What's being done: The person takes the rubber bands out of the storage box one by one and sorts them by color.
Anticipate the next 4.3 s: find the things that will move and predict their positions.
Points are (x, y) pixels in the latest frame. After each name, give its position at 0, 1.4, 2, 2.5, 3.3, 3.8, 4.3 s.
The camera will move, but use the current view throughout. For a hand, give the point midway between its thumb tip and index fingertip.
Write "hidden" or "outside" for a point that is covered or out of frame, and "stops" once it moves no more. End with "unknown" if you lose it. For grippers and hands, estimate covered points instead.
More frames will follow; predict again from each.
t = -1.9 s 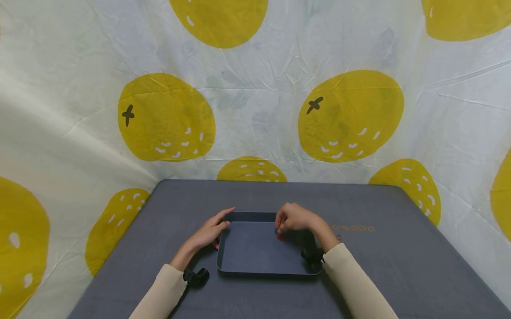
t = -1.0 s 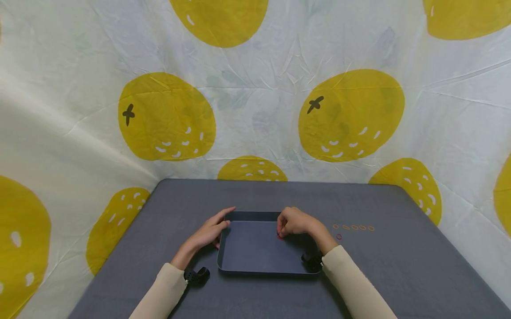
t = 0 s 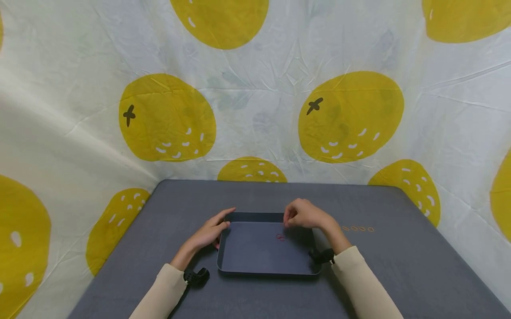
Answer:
red rubber band: (285, 226) (348, 235) stops
right hand: (292, 226) (356, 235) (359, 237) (359, 235) (341, 228) (314, 217) (291, 219)

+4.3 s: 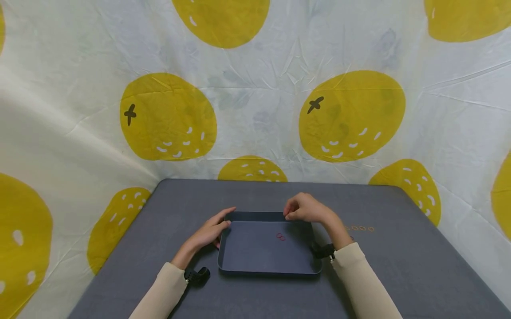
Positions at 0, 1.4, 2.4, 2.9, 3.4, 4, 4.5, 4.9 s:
red rubber band: (280, 235) (281, 232) (305, 220) (345, 222) (360, 234) stops
right hand: (291, 218) (287, 232) (311, 220) (351, 225) (367, 236) stops

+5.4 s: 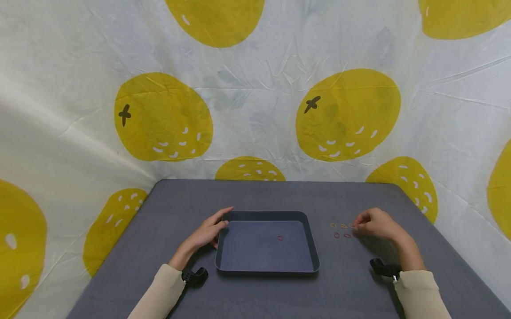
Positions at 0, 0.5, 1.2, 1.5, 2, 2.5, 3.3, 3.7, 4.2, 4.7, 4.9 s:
red rubber band: (280, 237) (280, 237) (280, 237) (280, 237) (281, 237) (281, 237) (283, 233) (297, 226) (333, 222) (360, 224) (364, 229)
right hand: (362, 231) (324, 221) (285, 230) (285, 237) (286, 238) (287, 239) (288, 233) (302, 226) (338, 224) (367, 227) (371, 232)

